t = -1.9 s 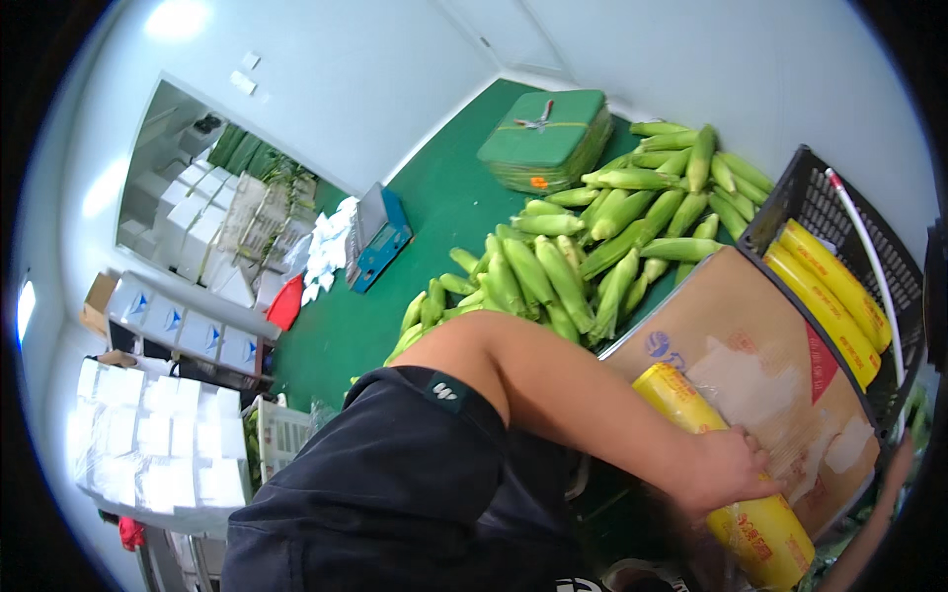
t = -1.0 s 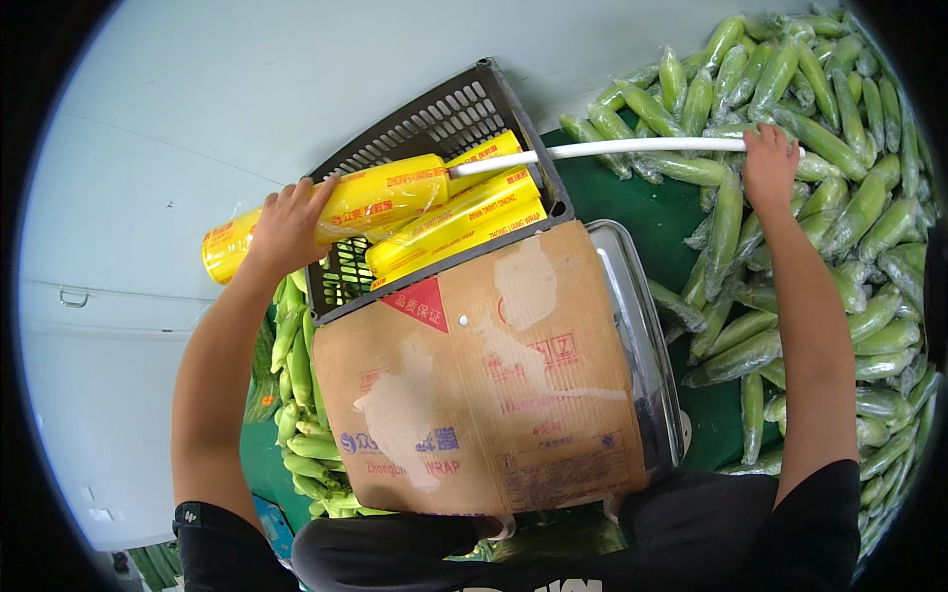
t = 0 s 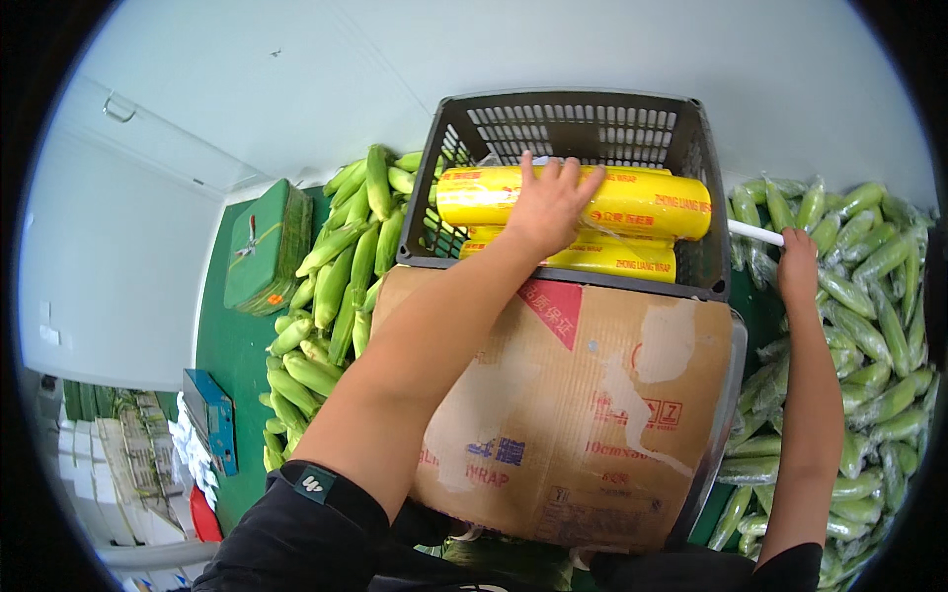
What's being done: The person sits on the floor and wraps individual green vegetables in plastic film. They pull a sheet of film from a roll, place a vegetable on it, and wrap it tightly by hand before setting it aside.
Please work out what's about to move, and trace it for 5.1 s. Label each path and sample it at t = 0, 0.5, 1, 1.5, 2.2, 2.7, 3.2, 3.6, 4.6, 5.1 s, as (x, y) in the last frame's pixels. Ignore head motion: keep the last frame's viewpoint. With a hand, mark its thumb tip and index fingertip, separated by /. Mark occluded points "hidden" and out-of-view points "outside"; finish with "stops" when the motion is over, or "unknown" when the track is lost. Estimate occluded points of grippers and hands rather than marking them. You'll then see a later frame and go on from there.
yellow roll of plastic film: (575, 200) (582, 201) (578, 204) (579, 203) (574, 208) (570, 201) (564, 208) (564, 212) (540, 233) (553, 223)
white rod with red ends: (630, 210) (611, 204) (608, 205) (606, 203) (573, 209) stops
left hand: (568, 220)/(597, 169) (573, 221)/(600, 170) (573, 225)/(597, 171) (575, 230)/(598, 173) (574, 243)/(593, 179) (574, 226)/(579, 171) (478, 164)/(510, 145) (495, 163)/(492, 169) (364, 438)/(371, 426) (307, 370)/(303, 343)
right hand: (786, 248)/(784, 235) (772, 238)/(768, 227) (765, 233)/(760, 222) (763, 235)/(758, 224) (728, 226)/(725, 187) (661, 229)/(665, 204) (665, 206)/(669, 201) (669, 221)/(677, 222) (596, 562)/(595, 561) (622, 546)/(628, 544)

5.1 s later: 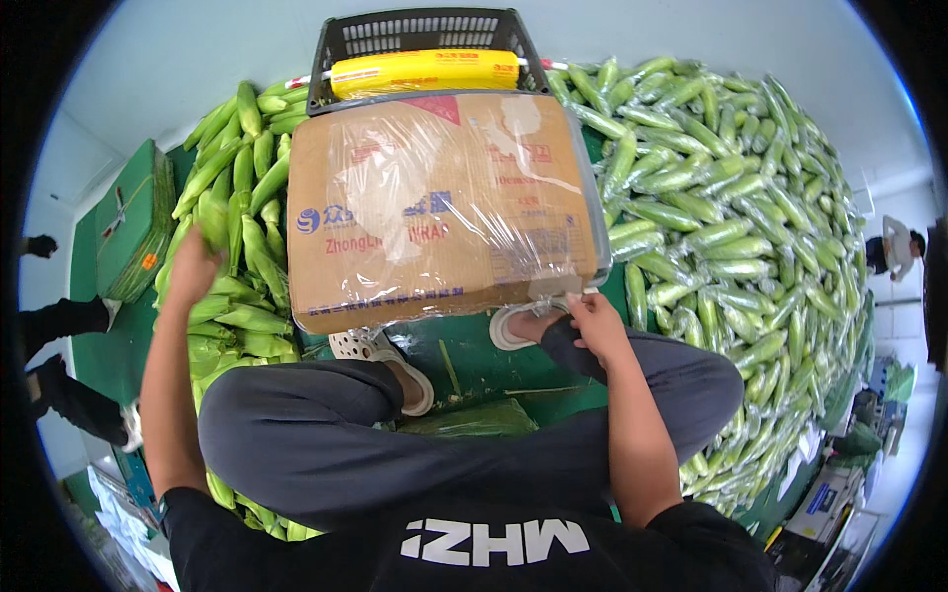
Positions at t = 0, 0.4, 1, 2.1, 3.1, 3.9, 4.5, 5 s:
green ear of corn: (213, 225) (402, 136) (456, 205) (481, 275) (475, 323) (691, 150) hidden hidden
green ear of corn: hidden hidden hidden hidden hidden (247, 305) (412, 155) (427, 185)
left hand: (221, 250)/(214, 223) (385, 125)/(390, 122) (395, 305)/(392, 332) (465, 293)/(436, 267) (460, 350)/(439, 319) (221, 307)/(217, 278) (352, 139)/(361, 137) (377, 177)/(384, 179)
right hand: (569, 303)/(572, 307) (557, 285)/(555, 292) (499, 219)/(508, 193) (509, 249)/(522, 236) (531, 340)/(501, 305) (728, 159)/(723, 157) (528, 267)/(540, 275) (530, 216)/(534, 222)

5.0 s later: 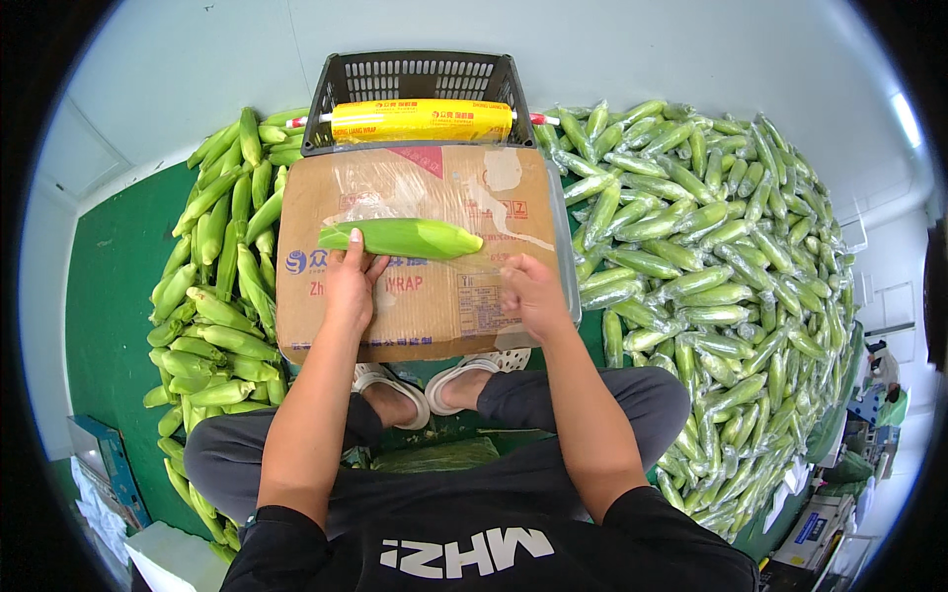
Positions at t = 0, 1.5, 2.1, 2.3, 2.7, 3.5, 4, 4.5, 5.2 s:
green ear of corn: (401, 238) (425, 324) (430, 315) (454, 436) (449, 380) (648, 215) hidden hidden hidden
green ear of corn: hidden hidden hidden hidden hidden (238, 355) (261, 211) (412, 226) (423, 209)
left hand: (354, 230)/(362, 230) (405, 336)/(389, 291) (362, 245)/(364, 206) (364, 244)/(363, 205) (439, 394)/(421, 383) (202, 369)/(201, 343) (257, 219)/(251, 189) (378, 257)/(372, 238) (395, 208)/(372, 194)
right hand: (497, 272)/(500, 278) (470, 294)/(490, 297) (432, 330)/(414, 311) (463, 450)/(437, 436) (482, 377)/(471, 368) (676, 218)/(664, 225) (489, 301)/(503, 312) (456, 249)/(474, 232) (447, 202)/(474, 187)

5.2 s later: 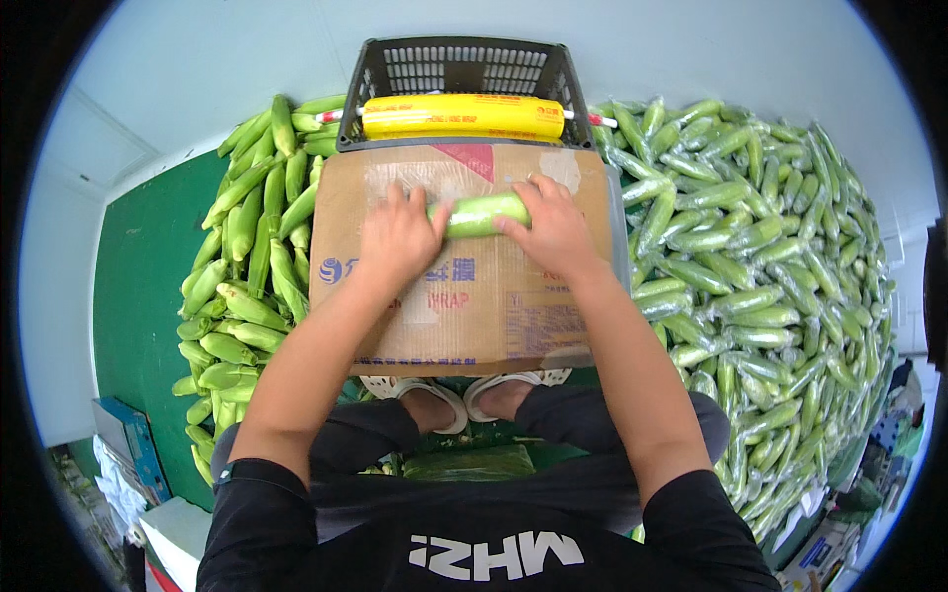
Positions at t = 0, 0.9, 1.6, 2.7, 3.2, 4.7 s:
green ear of corn: (471, 216) (470, 311) (470, 435) (499, 346) (700, 228) hidden
left hand: (441, 213)/(414, 196) (397, 241)/(402, 207) (542, 351)/(559, 305) (476, 354)/(466, 335) (208, 355)/(208, 333) (217, 229)/(228, 214)
right hand: (498, 211)/(528, 194) (466, 329)/(445, 312) (474, 457)/(471, 426) (541, 368)/(532, 312) (731, 233)/(733, 232) (573, 334)/(586, 336)

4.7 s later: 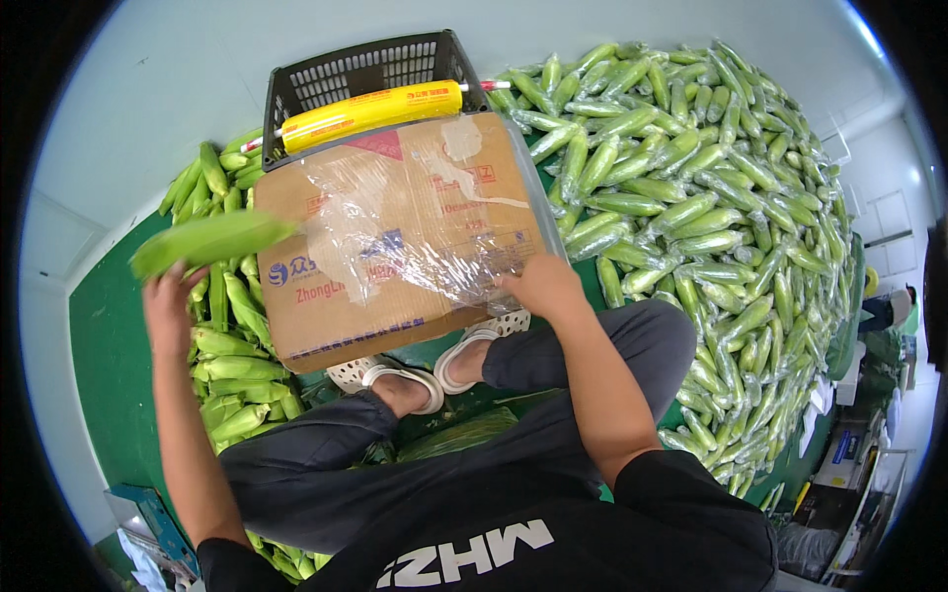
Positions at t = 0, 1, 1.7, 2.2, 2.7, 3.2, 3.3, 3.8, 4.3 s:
green ear of corn: (215, 241) (394, 219) (428, 289) (405, 273) (476, 358) (444, 232) (523, 164) hidden hidden
green ear of corn: hidden hidden hidden hidden hidden hidden hidden (229, 355) (350, 203)
left hand: (174, 259)/(181, 246) (351, 216)/(337, 203) (414, 321)/(391, 281) (335, 242)/(333, 208) (444, 367)/(439, 332) (288, 251)/(283, 252) (237, 286)/(227, 286) (241, 344)/(234, 339) (290, 200)/(318, 199)
right hand: (511, 276)/(525, 275) (437, 209)/(442, 197) (457, 269)/(479, 266) (419, 294)/(397, 267) (486, 341)/(460, 349) (488, 254)/(489, 236) (555, 177)/(555, 190) (586, 185)/(581, 184) (478, 262)/(490, 265)

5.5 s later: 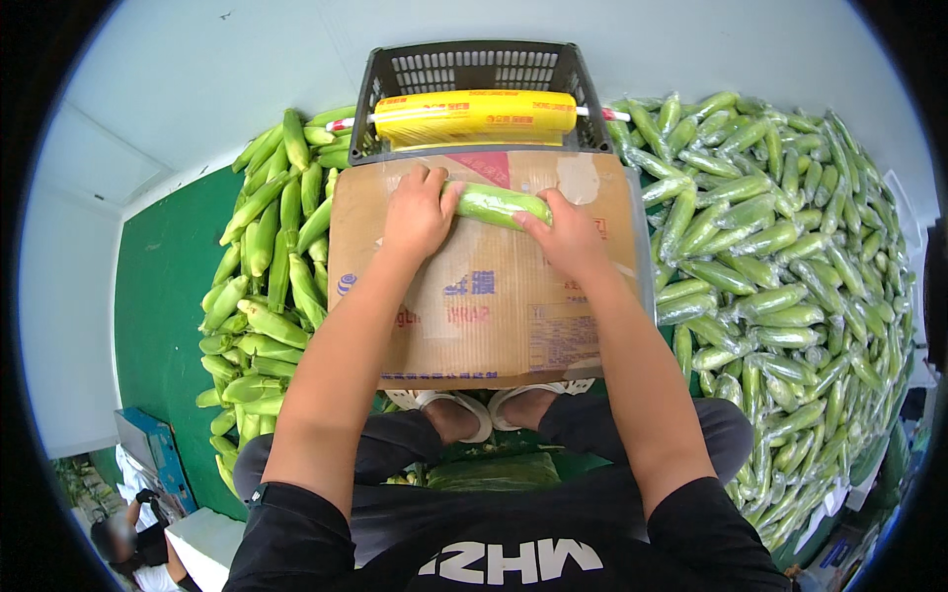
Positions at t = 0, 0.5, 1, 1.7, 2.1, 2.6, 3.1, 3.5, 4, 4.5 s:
green ear of corn: (489, 204) (492, 311) (503, 453) (495, 371) (764, 223) hidden hidden hidden hidden hidden
green ear of corn: hidden hidden hidden hidden (285, 367) (246, 273) (483, 260) (474, 254) (478, 223) (511, 345)
left hand: (466, 197)/(442, 178) (472, 315)/(442, 302) (424, 262)/(421, 238) (479, 353)/(459, 327) (261, 383)/(259, 357) (240, 289)/(222, 258) (458, 276)/(437, 240) (402, 219)/(412, 210) (437, 180)/(416, 186) (470, 376)/(443, 336)
right hand: (519, 213)/(539, 199) (487, 340)/(481, 303) (516, 465)/(488, 453) (513, 400)/(521, 344) (797, 238)/(783, 240) (569, 315)/(586, 315) (553, 300)/(569, 292) (521, 268)/(529, 237) (516, 220)/(534, 176) (559, 328)/(571, 338)

